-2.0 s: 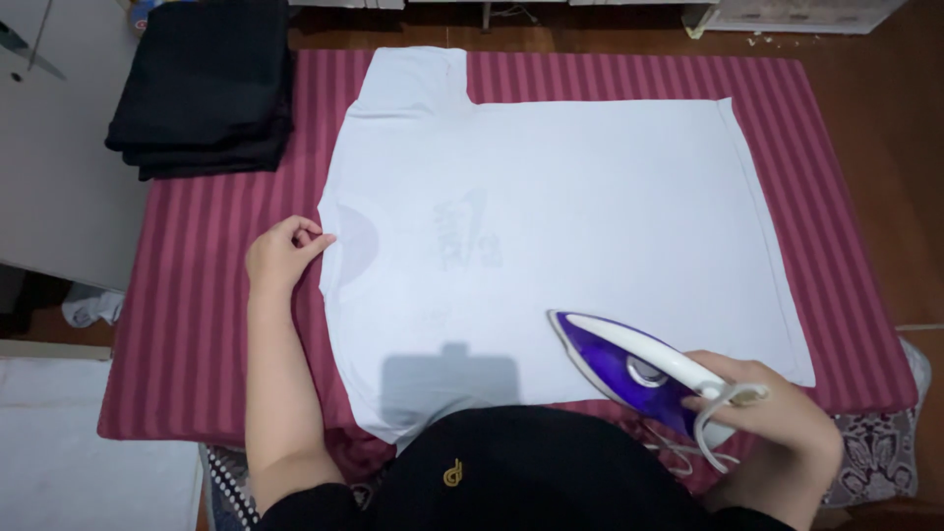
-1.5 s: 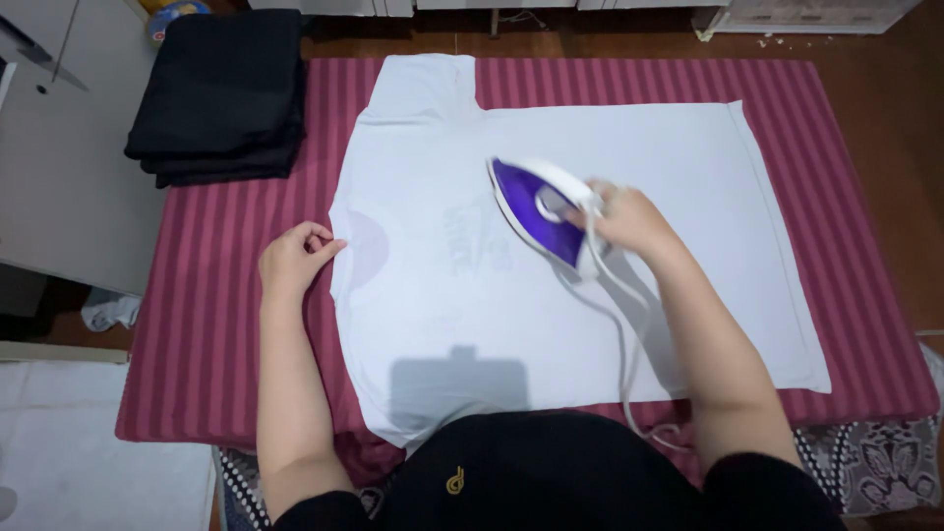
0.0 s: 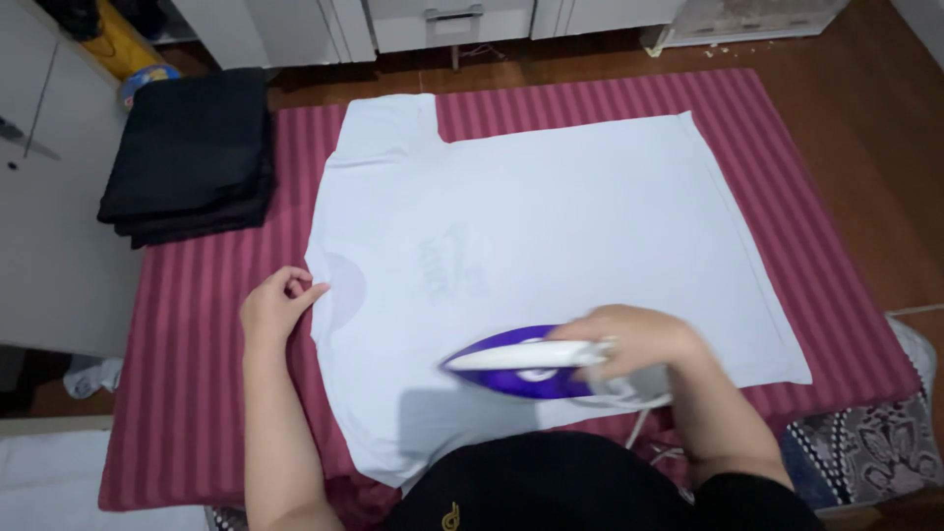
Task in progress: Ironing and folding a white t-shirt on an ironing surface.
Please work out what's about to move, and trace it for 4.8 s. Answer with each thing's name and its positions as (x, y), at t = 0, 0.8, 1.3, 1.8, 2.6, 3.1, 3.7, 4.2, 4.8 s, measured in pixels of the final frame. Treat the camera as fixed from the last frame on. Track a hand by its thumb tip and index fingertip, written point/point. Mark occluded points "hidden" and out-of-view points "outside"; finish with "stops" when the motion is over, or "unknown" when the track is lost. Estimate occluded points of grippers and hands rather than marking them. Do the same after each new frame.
purple and white iron: (534, 364) (575, 362) (803, 290) (739, 314) (614, 361) (604, 331) (514, 364) (559, 202) (657, 324)
right hand: (580, 381)/(545, 356) (597, 387)/(571, 362) (792, 332)/(798, 312) (747, 380)/(741, 337) (657, 411)/(621, 377) (689, 386)/(665, 344) (555, 388)/(535, 373) (595, 215)/(598, 196) (741, 364)/(723, 329)

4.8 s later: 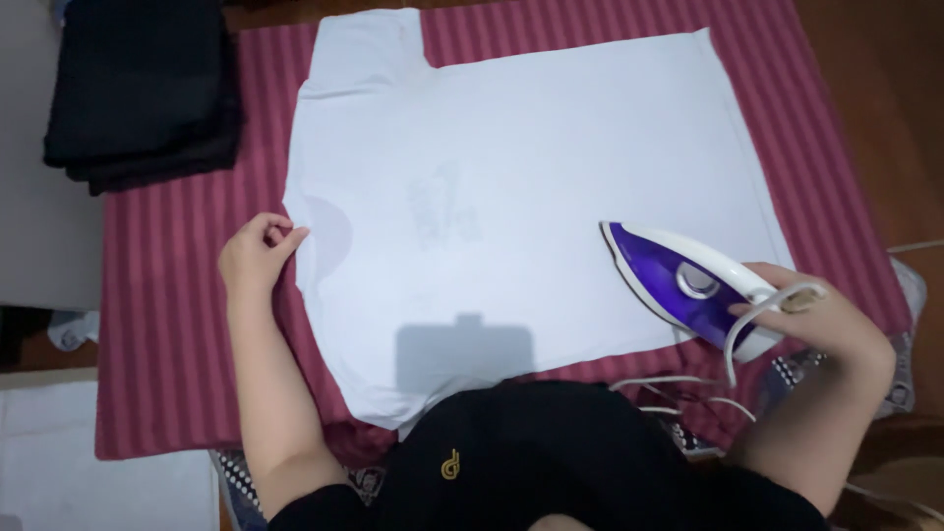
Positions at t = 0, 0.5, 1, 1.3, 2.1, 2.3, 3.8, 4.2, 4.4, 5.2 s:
white t-shirt: (524, 211) (524, 211) (524, 211) (524, 211) (524, 211) (524, 211) (513, 73) (514, 75) (508, 57) (478, 86)
purple and white iron: (687, 283) outside (925, 198) (882, 244) stops
left hand: (304, 234)/(283, 230) (299, 229)/(280, 228) (300, 232)/(280, 227) (300, 233)/(277, 217) (298, 229)/(275, 217) (308, 244)/(278, 237) (275, 56)/(283, 62) (348, 118)/(326, 105) (396, 165)/(387, 139) (403, 259)/(404, 254)
right hand: (744, 314)/(728, 278) (850, 219)/(882, 201) (867, 267)/(902, 251) (873, 276)/(906, 268) unknown

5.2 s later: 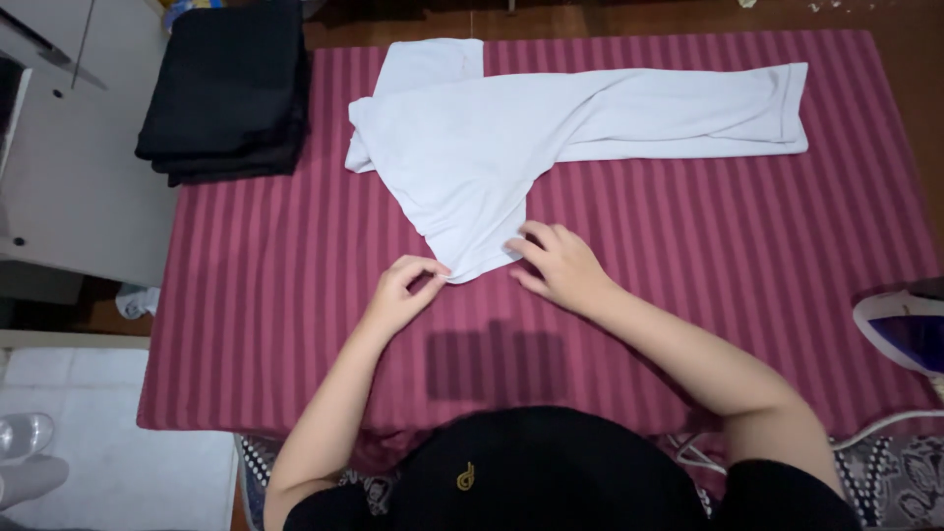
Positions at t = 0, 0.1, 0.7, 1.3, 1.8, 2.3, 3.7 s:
white t-shirt: (534, 125) (535, 131) (542, 140) (545, 133) (545, 137) (549, 132) (542, 143)
left hand: (441, 279)/(443, 273) (449, 284)/(452, 276) (506, 295)/(510, 292) (539, 237)/(551, 201) (480, 197)/(490, 179) (441, 219)/(456, 191) (535, 320)/(522, 319)
right hand: (519, 276)/(514, 250) (518, 261)/(515, 246) (574, 271)/(574, 259) (593, 266)/(596, 256) (590, 271)/(594, 264) (532, 328)/(539, 322) (599, 260)/(599, 253)

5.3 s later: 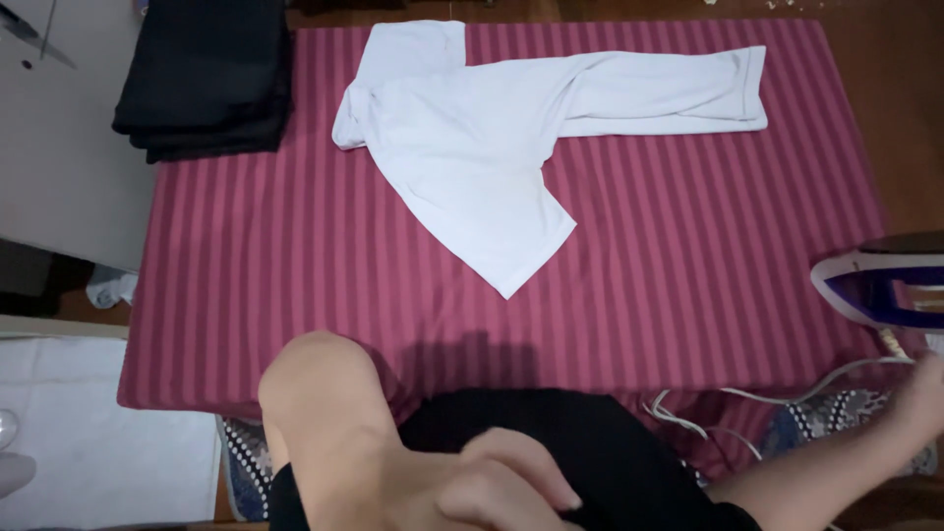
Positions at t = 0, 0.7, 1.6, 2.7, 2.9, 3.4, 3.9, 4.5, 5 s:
purple and white iron: (889, 288) (739, 214) (474, 218) (525, 291) (540, 284) (570, 276) (570, 275) (504, 245) (477, 229)
left hand: outside outside (398, 183)/(376, 183) (392, 183)/(383, 183) (393, 183)/(383, 183) (429, 210)/(423, 206) (501, 313)/(498, 314) (504, 346)/(515, 311) (504, 349)/(512, 320)
right hand: (924, 360)/(919, 357) (780, 230)/(801, 193) (517, 200)/(514, 192) (568, 280)/(564, 274) (582, 282)/(579, 279) (611, 277)/(606, 273) (610, 287)/(608, 262) (538, 235)/(534, 228) (508, 218)/(505, 208)

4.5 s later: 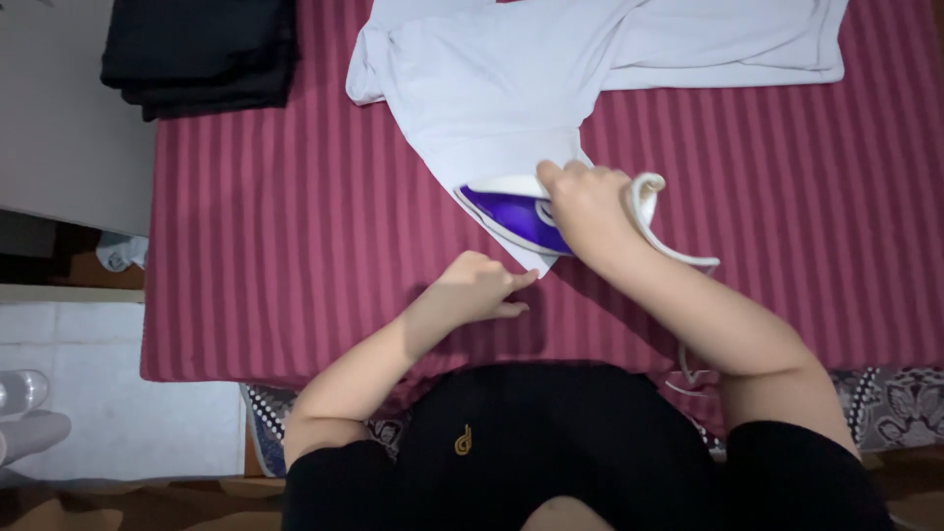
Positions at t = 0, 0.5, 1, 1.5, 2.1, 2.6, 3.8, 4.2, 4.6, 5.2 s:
purple and white iron: (534, 212) (508, 194) (573, 272) (670, 243) (690, 238) (632, 203) (637, 223) (619, 195) (622, 197) (601, 171)
left hand: (522, 310)/(534, 274) (523, 314)/(531, 284) (473, 242)/(469, 257) (533, 200)/(536, 193) (555, 145)/(568, 119) (542, 133)/(554, 105) (563, 130)/(571, 112) (531, 117)/(517, 109) (528, 104)/(511, 101) (432, 133)/(398, 120)
right hand: (564, 194)/(560, 186) (532, 174)/(529, 163) (609, 262)/(601, 253) (698, 237)/(712, 223) (725, 223)/(730, 218) (671, 190)/(676, 179) (629, 194)/(664, 186) (610, 160)/(645, 156) (610, 165)/(645, 155) (591, 142)/(617, 123)

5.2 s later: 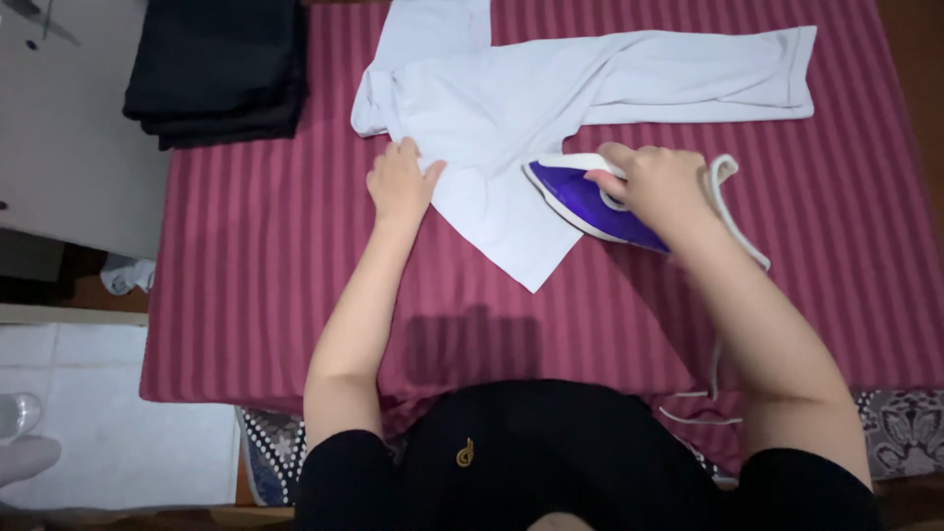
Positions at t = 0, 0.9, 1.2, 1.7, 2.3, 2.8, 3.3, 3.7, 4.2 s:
white t-shirt: (546, 99) (546, 99) (546, 99) (546, 99) (546, 99) (546, 99) (546, 99) (545, 98) (553, 118)
purple and white iron: (602, 199) (534, 195) (507, 196) (493, 224) (554, 311) (922, 205) outside (943, 235) (943, 235)
left hand: (441, 163)/(410, 151) (424, 174)/(402, 179) (408, 160)/(394, 156) (401, 159)/(402, 149) (405, 159)/(408, 150) (429, 161)/(415, 141) (505, 287)/(508, 261) (506, 278)/(508, 269) (522, 265)/(517, 195)
right hand: (592, 172)/(616, 155) (521, 175)/(537, 150) (493, 179)/(508, 155) (477, 209)/(488, 179) (554, 319)/(556, 284) (911, 225)/outside outside (856, 263)/(930, 255) (603, 261)/(601, 245)

